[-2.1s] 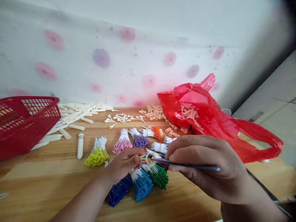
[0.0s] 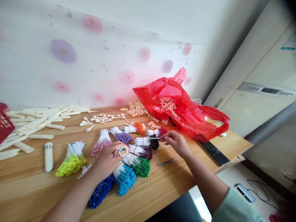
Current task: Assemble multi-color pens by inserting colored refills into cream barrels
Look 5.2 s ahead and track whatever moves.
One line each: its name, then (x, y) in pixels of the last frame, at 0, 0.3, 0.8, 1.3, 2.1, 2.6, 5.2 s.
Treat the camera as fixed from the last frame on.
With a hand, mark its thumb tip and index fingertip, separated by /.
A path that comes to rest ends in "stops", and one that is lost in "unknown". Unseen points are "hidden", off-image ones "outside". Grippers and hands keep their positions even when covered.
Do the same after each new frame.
cream pen barrel: (122, 152) (116, 151) (107, 144) (105, 146) (115, 151) (113, 152) (117, 150)
black-tipped refill: (155, 138) (132, 155) (119, 157) (116, 162) (132, 158) (124, 167) (126, 174)
left hand: (127, 151)/(129, 153) (128, 153)/(129, 154) (123, 146)/(124, 152) (122, 152)/(124, 156) (118, 153)/(122, 147) (112, 159)/(124, 147) (115, 154)/(123, 144)
right hand: (165, 137)/(163, 140) (140, 150)/(140, 152) (128, 142)/(123, 137) (128, 148)/(124, 146) (157, 160)/(161, 157) (132, 177)/(131, 180) (130, 200)/(131, 194)

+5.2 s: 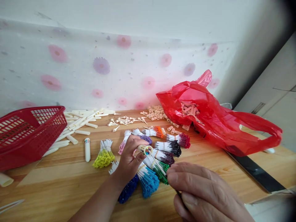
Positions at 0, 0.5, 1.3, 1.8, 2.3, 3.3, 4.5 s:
cream pen barrel: (145, 150) (145, 148) (145, 158) (148, 152) (149, 152) (148, 147) (136, 146)
black-tipped refill: (164, 173) (161, 168) (161, 168) (156, 153) (158, 153) hidden hidden
left hand: (145, 154)/(149, 145) (145, 153)/(149, 145) (149, 157)/(153, 152) (150, 157)/(152, 149) (151, 157)/(153, 150) (145, 146)/(144, 140) (145, 147)/(143, 151)
right hand: (171, 200)/(172, 194) (164, 202)/(169, 187) (172, 193)/(175, 183) (162, 154)/(156, 153) (163, 154)/(162, 155) (159, 148)/(157, 151) (184, 137)/(181, 138)

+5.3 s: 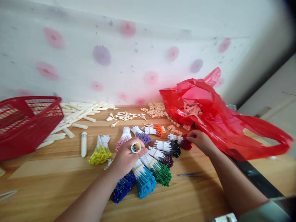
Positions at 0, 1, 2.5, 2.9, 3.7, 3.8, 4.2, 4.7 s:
cream pen barrel: (136, 148) (131, 142) (138, 151) (140, 151) (142, 149) (142, 148) (147, 150) (146, 150)
red-tipped refill: (183, 138) (143, 144) (152, 162) (152, 158) (150, 153) (151, 152) hidden hidden
left hand: (147, 147)/(143, 153) (146, 145)/(145, 154) (147, 148)/(145, 150) (147, 153)/(146, 147) (142, 156)/(146, 144) (143, 155)/(146, 143) (148, 153)/(149, 147) (150, 155)/(145, 144)
right hand: (186, 138)/(189, 139) (147, 143)/(144, 137) (164, 171)/(159, 174) (160, 161)/(155, 161) (154, 153)/(152, 153) (154, 152)/(152, 154) (161, 154)/(154, 155) (158, 152)/(157, 157)

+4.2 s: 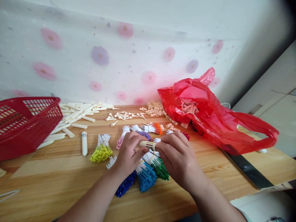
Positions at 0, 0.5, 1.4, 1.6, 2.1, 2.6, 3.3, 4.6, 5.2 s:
cream pen barrel: (147, 145) (147, 145) (147, 148) (148, 149) (148, 149) (149, 151) (149, 153) (112, 139) (112, 145)
metal tweezers: hidden hidden (185, 168) (211, 159) (190, 169) (190, 169) (195, 175) (193, 161) (193, 161)
left hand: (149, 148)/(149, 143) (151, 149)/(145, 141) (143, 149)/(152, 153) (145, 150)/(153, 153) (146, 149)/(152, 151) (147, 152)/(152, 158) (148, 153)/(151, 161) (124, 140)/(121, 143) (124, 140)/(123, 148)
right hand: (160, 148)/(155, 149) (158, 146)/(157, 151) (193, 167)/(190, 170) (204, 162)/(203, 163) (175, 165)/(176, 164) (171, 163)/(172, 163) (176, 167)/(177, 166) (192, 156)/(187, 153) (140, 118)/(141, 115)

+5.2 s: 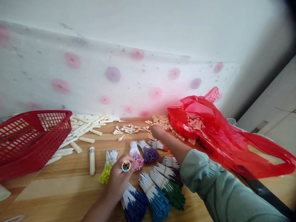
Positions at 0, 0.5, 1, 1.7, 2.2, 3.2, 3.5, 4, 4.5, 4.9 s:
cream pen barrel: (126, 166) (127, 165) (133, 171) (136, 171) (136, 172) (143, 166) (143, 164) (144, 165) (147, 168) (145, 167)
cream pen top plug with stem: hidden (147, 126) (149, 182) (147, 177) (149, 178) (151, 162) stops
left hand: (138, 160)/(136, 168) (136, 160)/(133, 167) (142, 167)/(138, 172) (142, 169)/(140, 172) (142, 169)/(140, 172) (143, 168)/(141, 166) (144, 167)/(141, 162) (145, 169)/(143, 169) (146, 174)/(149, 171) (144, 171)/(144, 168)
right hand: (148, 133)/(148, 129) (147, 130)/(145, 127) (157, 187)/(151, 185) (149, 185)/(147, 178) (149, 185)/(149, 179) (153, 158)/(158, 167) (154, 158)/(154, 160) (155, 158)/(157, 164) (158, 160)/(154, 159) (153, 157)/(158, 165)

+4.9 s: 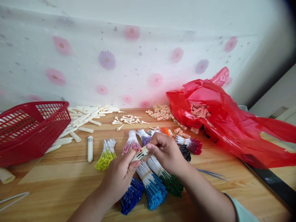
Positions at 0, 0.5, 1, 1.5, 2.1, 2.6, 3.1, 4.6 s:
cream pen barrel: (139, 155) (141, 159) (138, 161) (139, 164) (139, 165) (138, 162) (141, 160) (137, 165)
cream pen top plug with stem: (146, 150) (147, 152) (152, 161) (148, 166) (147, 167) (142, 162) (146, 156) (142, 145)
left hand: (138, 159)/(139, 156) (140, 160)/(144, 168) (138, 163)/(144, 157) (139, 168)/(146, 159) (139, 168)/(146, 159) (138, 166)/(145, 157) (141, 164)/(144, 167) (143, 157)/(145, 164)
right hand: (146, 144)/(151, 153) (149, 152)/(148, 152) (161, 168)/(154, 165) (158, 177)/(150, 174) (158, 177)/(148, 174) (148, 168)/(143, 168) (148, 153)/(151, 158) (143, 150)/(140, 144)

